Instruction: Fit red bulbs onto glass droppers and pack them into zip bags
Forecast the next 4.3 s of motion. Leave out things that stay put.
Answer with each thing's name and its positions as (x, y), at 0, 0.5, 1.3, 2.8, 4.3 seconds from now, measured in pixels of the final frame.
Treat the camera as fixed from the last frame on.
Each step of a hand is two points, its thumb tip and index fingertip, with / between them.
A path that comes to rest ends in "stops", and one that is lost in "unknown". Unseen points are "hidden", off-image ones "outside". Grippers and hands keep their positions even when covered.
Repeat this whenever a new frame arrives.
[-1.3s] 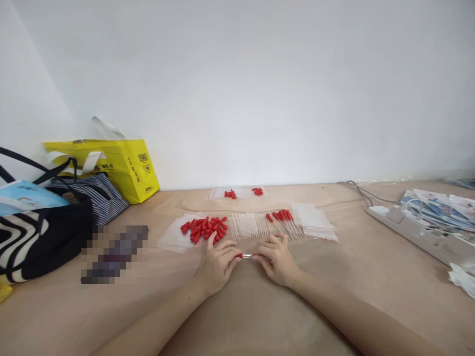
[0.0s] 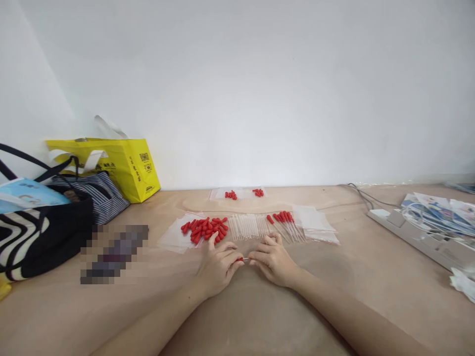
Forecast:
red rubber bulb: (240, 260) (265, 213) (272, 217) hidden hidden
glass dropper tube: (248, 259) (274, 224) hidden hidden hidden
glass dropper tube: hidden hidden hidden (259, 238) (249, 257)
left hand: (241, 260)/(242, 264) (232, 250)/(234, 236) (226, 247)/(227, 242) (235, 255)/(234, 257) (237, 257)/(239, 261)
right hand: (253, 260)/(249, 261) (278, 229)/(276, 234) (280, 227)/(284, 231) (268, 240)/(265, 243) (256, 260)/(250, 259)

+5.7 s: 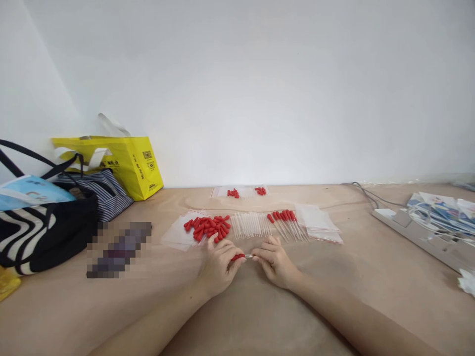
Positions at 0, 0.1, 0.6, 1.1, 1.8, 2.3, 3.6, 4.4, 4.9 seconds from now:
red rubber bulb: (239, 257) (237, 258) (275, 216) hidden hidden hidden hidden hidden hidden
glass dropper tube: (251, 256) (250, 258) (282, 225) hidden hidden hidden hidden hidden hidden
left hand: (243, 257)/(243, 261) (244, 258)/(242, 262) (230, 249)/(231, 237) (227, 245)/(227, 241) (206, 220)/(212, 219) (208, 224)/(210, 225) (238, 251)/(237, 251) (234, 254)/(238, 252) (239, 249)/(243, 249)
right hand: (255, 257)/(251, 260) (255, 257)/(250, 261) (286, 221)/(284, 222) (276, 221)/(277, 225) (269, 220)/(271, 226) (272, 249)/(275, 251) (268, 243)/(270, 248) (271, 241)/(267, 245) (264, 250)/(260, 251)

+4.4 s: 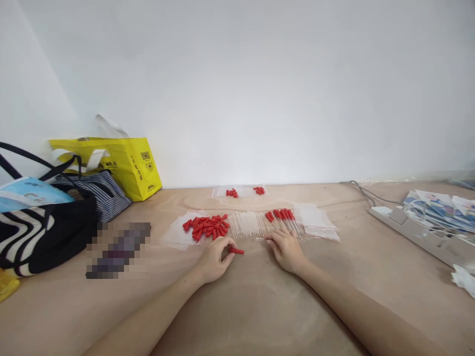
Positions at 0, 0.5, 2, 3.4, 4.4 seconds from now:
red rubber bulb: (237, 251) (238, 246) (241, 254) (243, 233) hidden
glass dropper tube: (264, 239) (255, 247) (249, 254) (257, 240) hidden
left hand: (233, 252)/(236, 251) (237, 248)/(242, 248) (244, 255)/(246, 257) (237, 246)/(236, 228) (220, 238)/(215, 235)
right hand: (270, 240)/(265, 243) (262, 248)/(258, 250) (252, 255)/(249, 258) (264, 242)/(263, 246) (269, 222)/(271, 227)

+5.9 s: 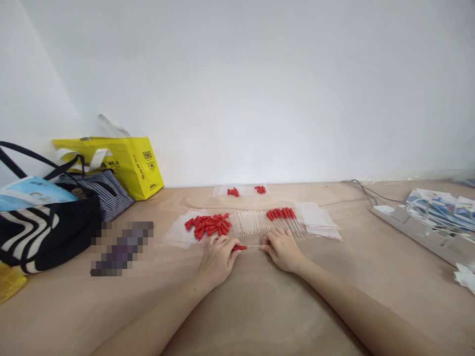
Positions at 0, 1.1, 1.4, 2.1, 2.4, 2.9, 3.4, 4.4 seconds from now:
red rubber bulb: (240, 248) (238, 253) (239, 253) (239, 256) (239, 253) (240, 249) (276, 212) hidden
glass dropper tube: (258, 246) (252, 252) (251, 252) (251, 254) (249, 251) (251, 251) (283, 222) hidden
left hand: (239, 249)/(241, 249) (243, 252)/(244, 256) (244, 253)/(244, 257) (246, 256)/(245, 260) (244, 252)/(245, 254) (243, 249)/(246, 244) (223, 237)/(222, 227) (233, 254)/(233, 252)
right hand: (264, 245)/(266, 247) (263, 251)/(254, 253) (258, 251)/(253, 254) (256, 253)/(254, 259) (254, 251)/(252, 256) (255, 252)/(254, 255) (282, 220)/(283, 221) (269, 219)/(270, 223)

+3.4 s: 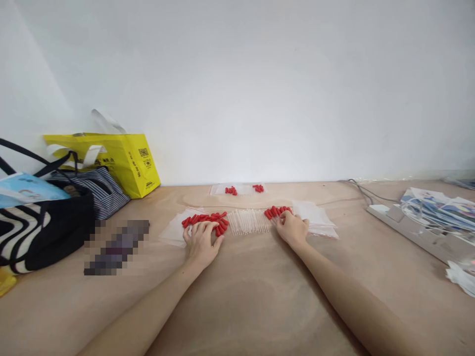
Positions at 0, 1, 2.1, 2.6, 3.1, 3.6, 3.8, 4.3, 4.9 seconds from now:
left hand: (220, 236)/(219, 227) (230, 254)/(230, 251) (236, 247)/(240, 247) (238, 249)/(239, 252) (241, 254)/(242, 258) (242, 255)/(240, 260) (243, 256)/(240, 260) (241, 253)/(241, 248) (238, 249)/(240, 236)
right hand: (280, 219)/(281, 220) (267, 218)/(268, 222) (260, 253)/(249, 248) (262, 250)/(248, 249) (261, 251)/(253, 254) (256, 253)/(249, 256) (255, 254)/(248, 257) (253, 250)/(247, 253) (256, 246)/(254, 248)

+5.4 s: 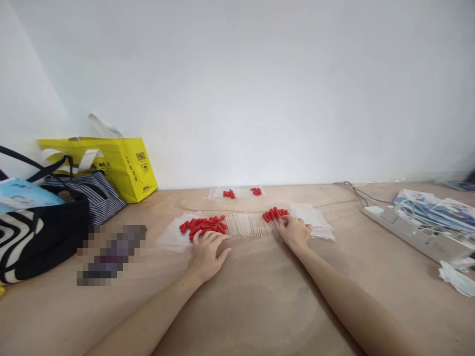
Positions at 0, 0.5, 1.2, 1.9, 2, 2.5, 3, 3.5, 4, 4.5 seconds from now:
red rubber bulb: hidden hidden hidden (228, 262) (230, 262) (236, 249) (238, 250) (237, 253) (239, 259) (235, 256)
glass dropper tube: hidden hidden hidden (260, 253) (260, 253) (256, 247) (252, 248) (248, 253) stops
left hand: (228, 249)/(230, 241) (222, 244)/(222, 241) (223, 235)/(216, 239) (227, 264)/(229, 255) (231, 264)/(233, 257) (235, 250)/(239, 250) (236, 252)/(242, 251) (239, 252)/(242, 255) (243, 258)/(244, 264) (238, 258)/(241, 256)
right hand: (282, 220)/(280, 221) (273, 221)/(274, 224) (267, 222)/(269, 226) (267, 254)/(269, 254) (263, 255)/(267, 250) (261, 247)/(260, 249) (258, 250)/(251, 254) (255, 255)/(246, 254) (252, 256)/(245, 261) (256, 253)/(251, 257)

